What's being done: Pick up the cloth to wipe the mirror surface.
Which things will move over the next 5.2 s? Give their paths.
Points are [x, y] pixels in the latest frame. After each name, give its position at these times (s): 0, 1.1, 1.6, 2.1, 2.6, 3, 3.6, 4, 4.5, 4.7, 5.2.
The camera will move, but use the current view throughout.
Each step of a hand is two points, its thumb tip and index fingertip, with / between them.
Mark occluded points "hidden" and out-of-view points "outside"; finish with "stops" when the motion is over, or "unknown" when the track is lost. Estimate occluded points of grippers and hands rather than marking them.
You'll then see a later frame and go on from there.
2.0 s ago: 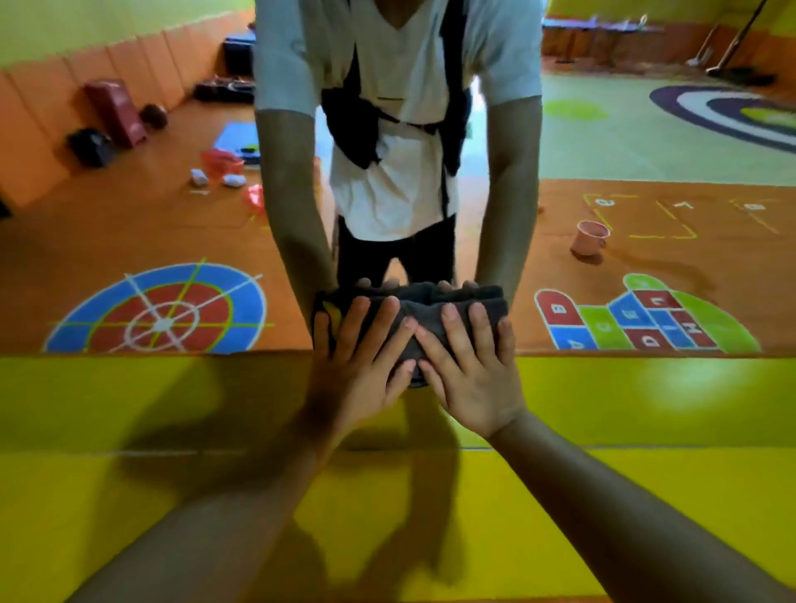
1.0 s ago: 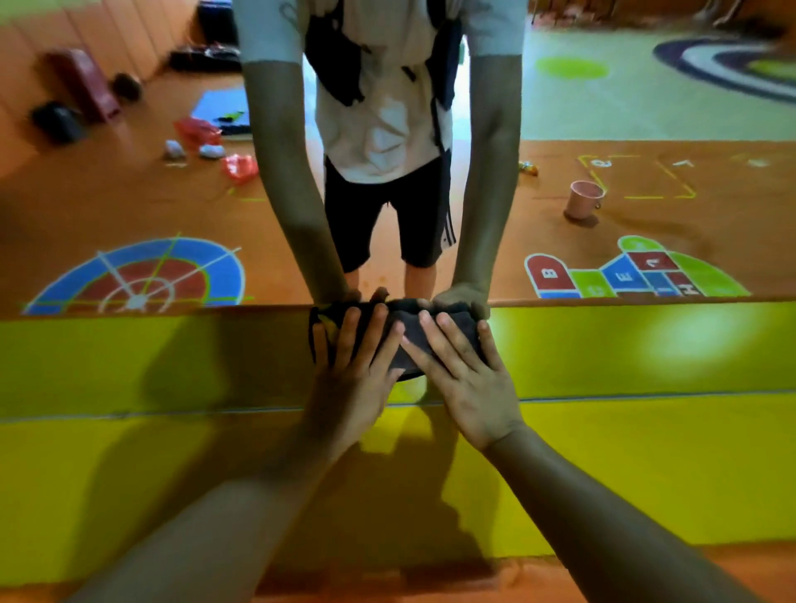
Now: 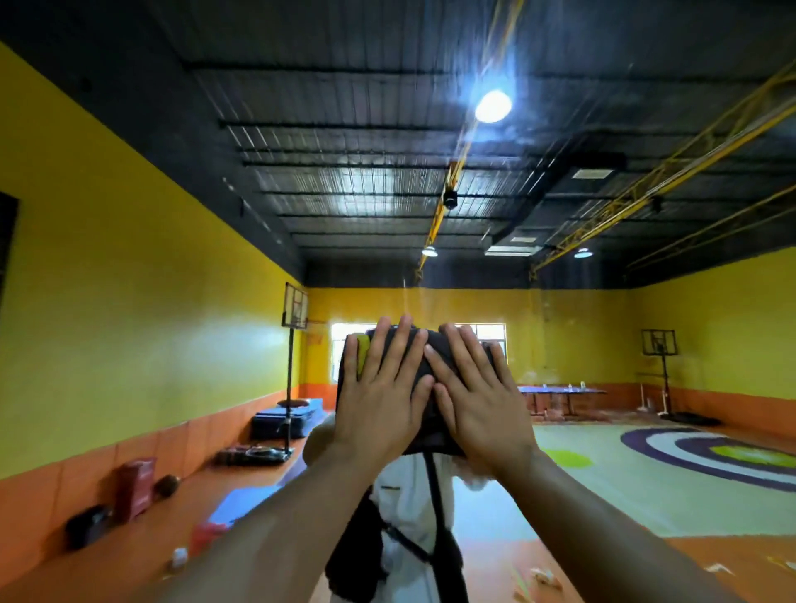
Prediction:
dark gray cloth with yellow patch: [420, 389] [493, 262] [507, 332] [520, 471] outside outside outside outside outside outside [619, 350]
left hand: [425, 373]/[415, 330] [493, 246]/[484, 207] [503, 325]/[494, 282] [512, 459]/[503, 409] outside/[519, 585] outside outside outside outside outside/[633, 569] [636, 342]/[612, 296]
right hand: [441, 382]/[433, 343] [509, 253]/[506, 217] [521, 331]/[519, 292] [533, 467]/[529, 423] outside/[530, 595] outside outside outside outside outside/[658, 602] [651, 358]/[633, 314]

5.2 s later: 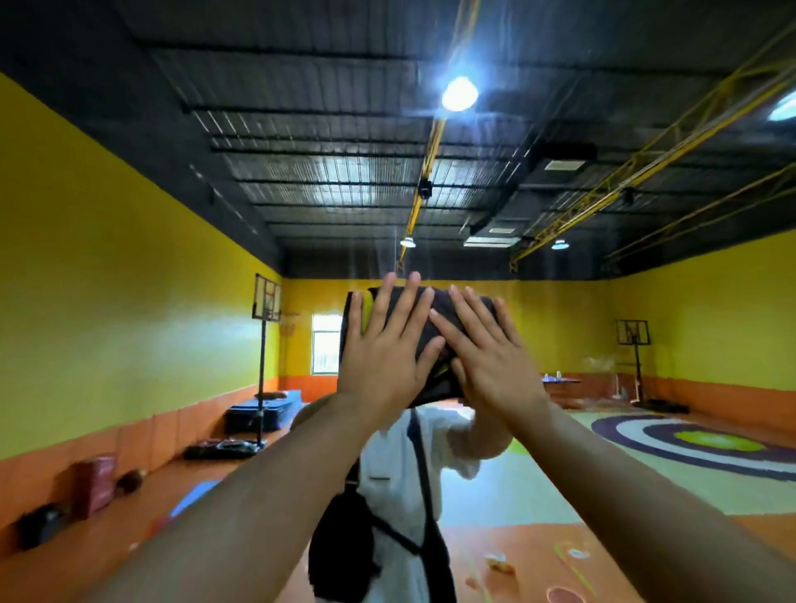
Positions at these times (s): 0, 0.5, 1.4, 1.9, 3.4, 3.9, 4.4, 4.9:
dark gray cloth with yellow patch: [423, 346] [427, 238] [503, 257] [512, 361] outside outside [634, 574] [602, 308]
left hand: [436, 337]/[422, 290] [419, 211]/[423, 177] [509, 244]/[501, 201] [518, 353]/[508, 307] outside outside [644, 568]/[621, 504] [615, 295]/[592, 254]
right hand: [454, 354]/[439, 309] [450, 210]/[443, 184] [525, 251]/[523, 207] [534, 355]/[535, 311] outside outside [666, 591]/[638, 532] [633, 313]/[612, 272]

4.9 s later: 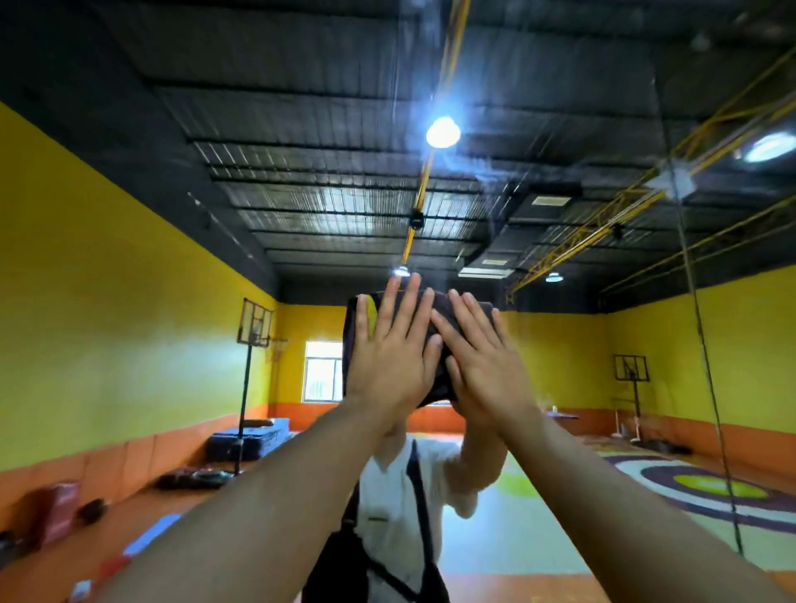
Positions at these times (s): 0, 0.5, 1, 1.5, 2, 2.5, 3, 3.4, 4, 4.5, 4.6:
dark gray cloth with yellow patch: [423, 349] [427, 255] [478, 256] [512, 322] [524, 414] [535, 593] outside outside outside outside outside
left hand: [433, 336]/[421, 293] [427, 237]/[422, 200] [491, 239]/[481, 200] [518, 312]/[506, 269] [526, 409]/[512, 359] [539, 591]/[527, 527] outside outside outside outside outside
right hand: [449, 355]/[436, 312] [442, 226]/[432, 212] [502, 245]/[498, 211] [531, 314]/[526, 275] [542, 406]/[537, 366] [553, 593]/[544, 535] outside outside outside outside outside

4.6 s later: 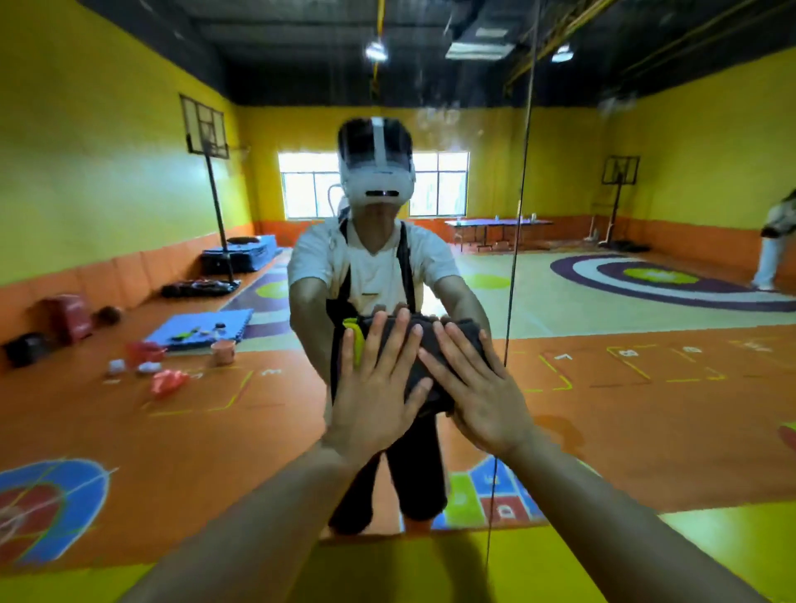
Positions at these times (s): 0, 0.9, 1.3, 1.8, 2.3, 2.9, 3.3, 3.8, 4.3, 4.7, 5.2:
dark gray cloth with yellow patch: [413, 367] outside outside outside [530, 89] [498, 371] [486, 493] [491, 593] [543, 553] [581, 399] [628, 135]
left hand: [423, 374]/[411, 321] outside outside outside [527, 78]/[521, 11] [497, 376]/[494, 334] [496, 508]/[487, 470] outside/[480, 573] [546, 562]/[526, 528] [594, 404]/[575, 359] [649, 125]/[635, 70]
right hand: [447, 387]/[428, 342] outside outside outside [548, 85]/[548, 25] [508, 380]/[504, 343] [495, 513]/[491, 480] outside/[495, 592] [578, 567]/[553, 540] [615, 415]/[591, 376] [655, 158]/[665, 86]

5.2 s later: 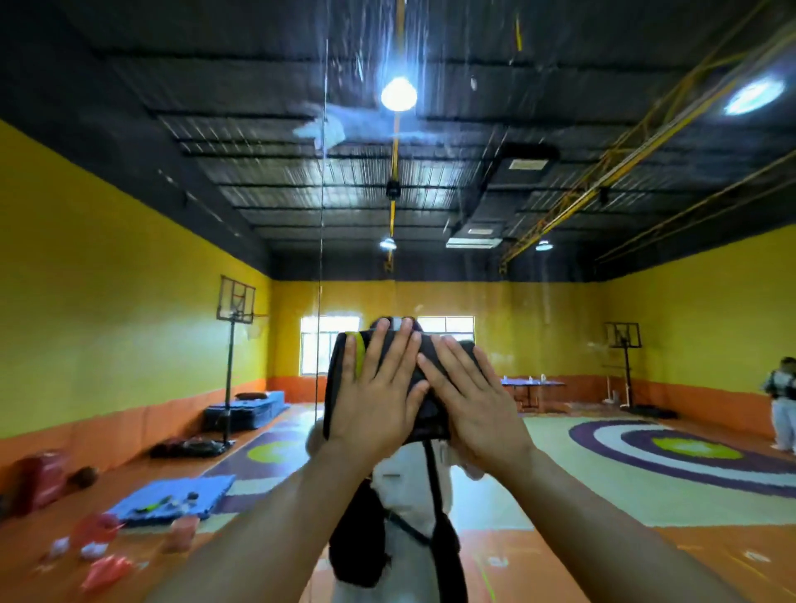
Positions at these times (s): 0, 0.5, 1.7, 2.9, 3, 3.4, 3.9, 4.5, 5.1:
dark gray cloth with yellow patch: [408, 385] [407, 216] [492, 306] outside outside outside outside [607, 553] [583, 297]
left hand: [421, 380]/[410, 336] [419, 199]/[410, 162] [497, 300]/[488, 258] outside outside outside outside [627, 557]/[593, 491] [604, 292]/[580, 252]
right hand: [442, 403]/[425, 352] [443, 220]/[424, 175] [512, 300]/[505, 264] outside outside outside outside [650, 570]/[614, 517] [632, 311]/[597, 265]

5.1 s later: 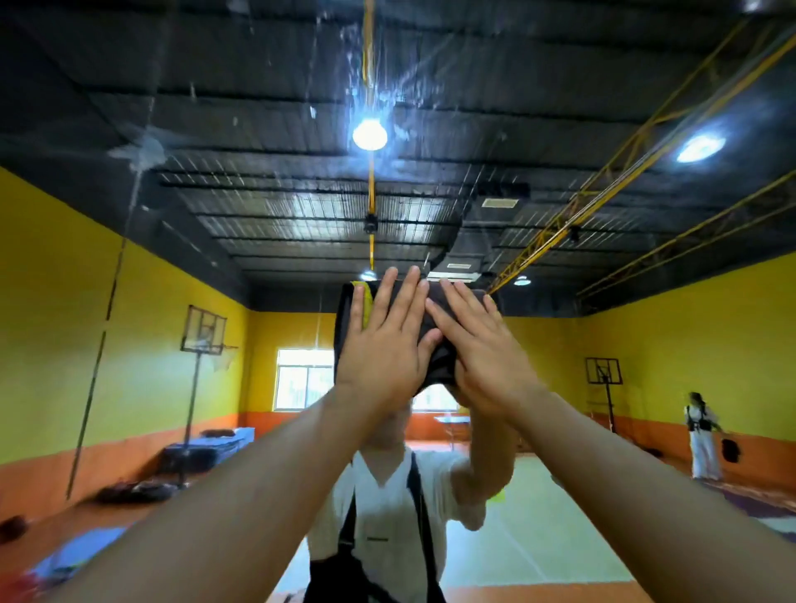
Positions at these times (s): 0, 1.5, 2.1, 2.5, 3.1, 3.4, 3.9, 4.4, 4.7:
dark gray cloth with yellow patch: [414, 336] [515, 323] [530, 495] outside outside outside outside outside [606, 525]
left hand: [433, 330]/[418, 286] [515, 311]/[502, 269] [522, 486]/[512, 431] outside outside outside outside outside [624, 519]/[593, 456]
right hand: [460, 352]/[431, 300] [528, 316]/[522, 277] [542, 488]/[538, 439] outside outside outside outside outside [650, 534]/[620, 484]

